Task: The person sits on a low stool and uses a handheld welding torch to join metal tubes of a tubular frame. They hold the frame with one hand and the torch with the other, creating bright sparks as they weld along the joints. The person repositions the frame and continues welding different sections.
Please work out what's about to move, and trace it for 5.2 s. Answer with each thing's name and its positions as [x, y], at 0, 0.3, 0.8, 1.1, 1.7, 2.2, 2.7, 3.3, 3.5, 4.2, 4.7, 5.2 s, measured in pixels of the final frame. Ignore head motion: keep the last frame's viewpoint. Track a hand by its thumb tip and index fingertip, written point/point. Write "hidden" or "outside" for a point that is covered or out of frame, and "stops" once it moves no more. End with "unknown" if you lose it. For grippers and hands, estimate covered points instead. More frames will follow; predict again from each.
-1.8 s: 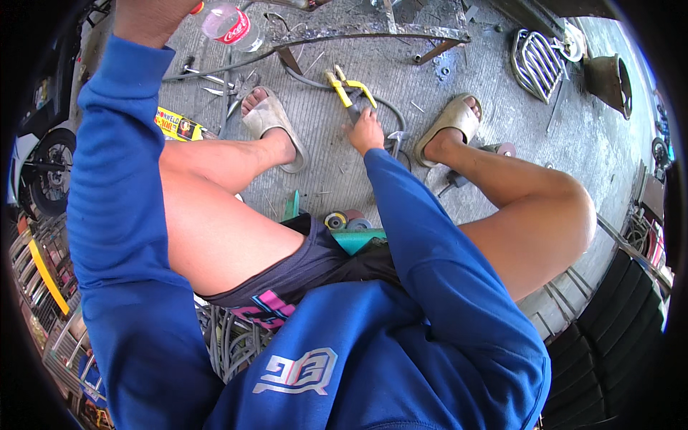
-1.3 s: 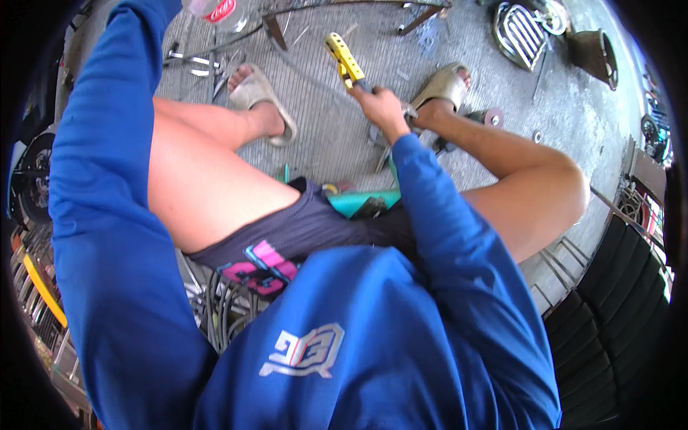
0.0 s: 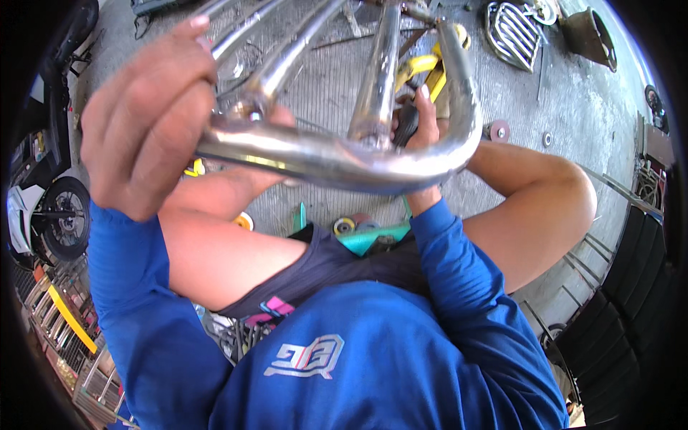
yellow welding electrode holder: [432, 77] [428, 77] [403, 75] [395, 83] [376, 72] [369, 70] [366, 70] [367, 69] [381, 71] [362, 67] [361, 69] [366, 73]
curved steel tube frame: [323, 86] [329, 94] [241, 56] [252, 29] outside outside outside outside outside outside outside outside
left hand: [226, 109]/[211, 75] [243, 100]/[217, 68] outside unknown
right hand: [418, 101]/[402, 95] [424, 99]/[399, 89] [359, 110]/[402, 103] [354, 120]/[419, 77] [347, 129]/[403, 70] [345, 131]/[396, 69] [344, 129]/[389, 70] [342, 130]/[391, 69] [346, 117]/[401, 70] [342, 128]/[387, 63] [354, 114]/[382, 71] [340, 128]/[382, 69]

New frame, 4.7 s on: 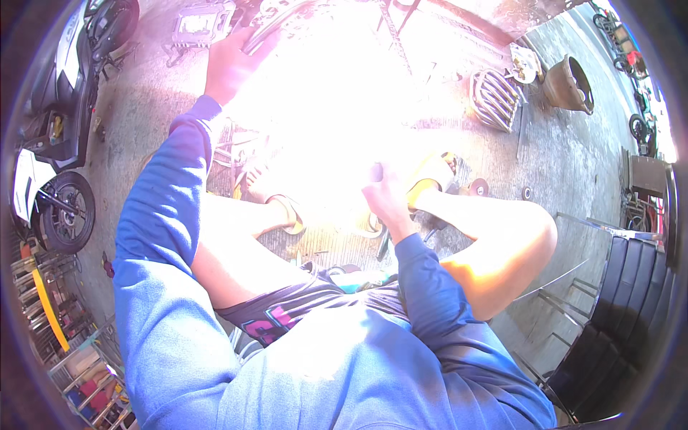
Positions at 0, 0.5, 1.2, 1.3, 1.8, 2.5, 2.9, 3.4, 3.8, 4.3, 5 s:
yellow welding electrode holder: [361, 135] [364, 139] [368, 136] [375, 137] [361, 140] [360, 142] [361, 143] [355, 138] [355, 133] [361, 136] [360, 137]
curved steel tube frame: [301, 48] [303, 55] [312, 59] [310, 61] [307, 72] [319, 74] [315, 73] [298, 73] [300, 74] [295, 70] [291, 68]
left hand: [285, 35]/[266, 42] [281, 38]/[267, 37] [281, 38]/[263, 43] [281, 38]/[260, 47] [267, 50]/[255, 46] [289, 79]/[263, 78] [283, 69]/[265, 61] [250, 54]/[238, 54] [254, 54]/[242, 53] [246, 48]/[237, 51] [240, 46]/[231, 52]
right hand: [353, 172]/[377, 138] [341, 182]/[377, 136] [342, 178]/[383, 139] [347, 177]/[392, 141] [334, 192]/[380, 138] [336, 195]/[378, 142] [337, 195]/[378, 141] [332, 193]/[374, 136] [334, 191]/[375, 134] [340, 185]/[379, 135] [336, 191]/[379, 135]

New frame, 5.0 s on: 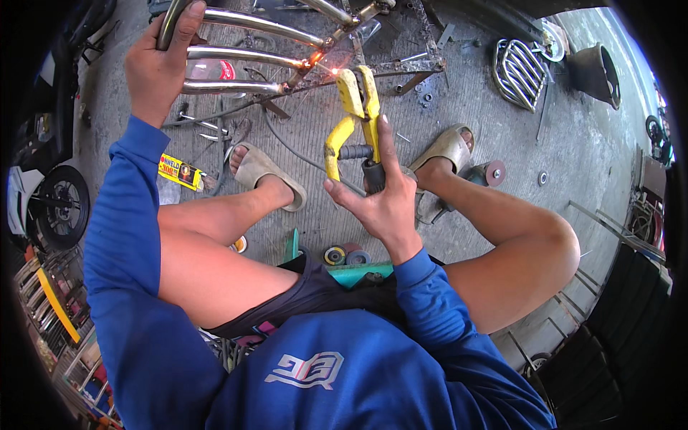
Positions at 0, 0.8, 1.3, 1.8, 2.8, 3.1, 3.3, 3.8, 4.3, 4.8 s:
yellow welding electrode holder: [362, 118] [348, 111] [346, 111] [346, 114] [345, 114] [345, 114] [346, 114] [348, 115] [347, 115] [373, 111]
right hand: [331, 187]/[387, 116] [319, 178]/[370, 108] [317, 177]/[370, 107] [318, 177]/[368, 108] [320, 173]/[366, 107] [316, 175]/[365, 107] [316, 175]/[365, 107] [320, 177]/[372, 108] [317, 176]/[366, 109] [328, 171]/[392, 112]

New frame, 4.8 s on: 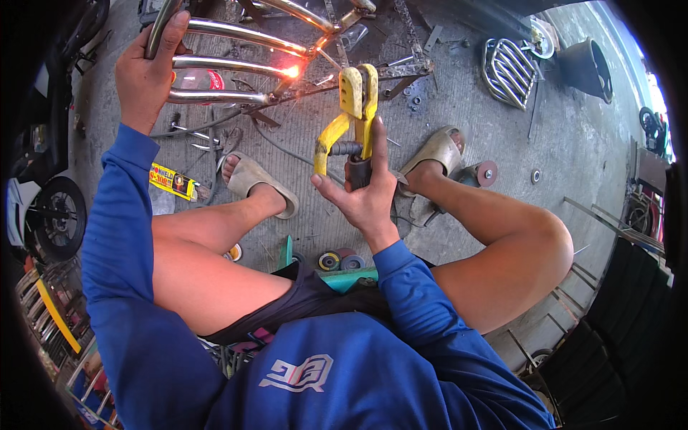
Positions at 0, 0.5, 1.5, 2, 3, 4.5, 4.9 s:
yellow welding electrode holder: [358, 118] [356, 116] [356, 119] [356, 120] [368, 125] [371, 126] [374, 127]
curved steel tube frame: [249, 38] [256, 44] [256, 45] [258, 45] [274, 52] [286, 58] [284, 54]
left hand: [182, 22]/[181, 34] [190, 32]/[184, 35] [179, 40]/[181, 27] [184, 43]/[183, 24] [219, 63]/[196, 59] [234, 74]/[202, 65] [230, 72]/[197, 62]
right hand: [316, 180]/[378, 119] [320, 176]/[380, 114] [323, 179]/[378, 114] [322, 176]/[380, 111] [332, 186]/[388, 130] [337, 186]/[386, 128] [338, 190]/[393, 136]

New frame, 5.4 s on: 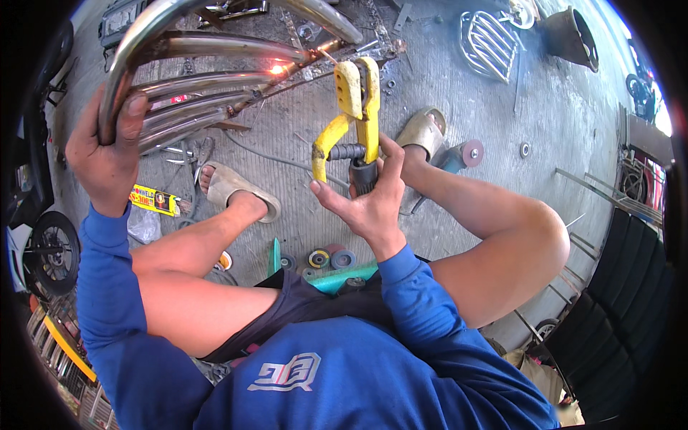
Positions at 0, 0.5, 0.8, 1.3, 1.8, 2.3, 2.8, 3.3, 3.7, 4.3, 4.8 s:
yellow welding electrode holder: [359, 118] [355, 108] [353, 112] [386, 146] [603, 308] [577, 218] [373, 127] [355, 119] stops
curved steel tube frame: [215, 64] [179, 89] [190, 78] [176, 96] [186, 96] [182, 91] [177, 93] [186, 91] [198, 73] [203, 67] [205, 67]
left hand: [137, 99]/[119, 76] [116, 89]/[111, 68] [118, 90]/[120, 69] [115, 83]/[115, 68] [118, 65]/[112, 63] [111, 88]/[110, 74] [108, 112]/[103, 89] [108, 115]/[104, 93] [116, 114]/[109, 91] stops
right hand: [313, 186]/[374, 135] [307, 176]/[373, 128] [307, 179]/[370, 131] [397, 205]/[389, 143] [576, 368]/[583, 286] [538, 301]/[523, 189] [319, 206]/[380, 142] [307, 192]/[369, 132] [308, 190]/[356, 126] stops

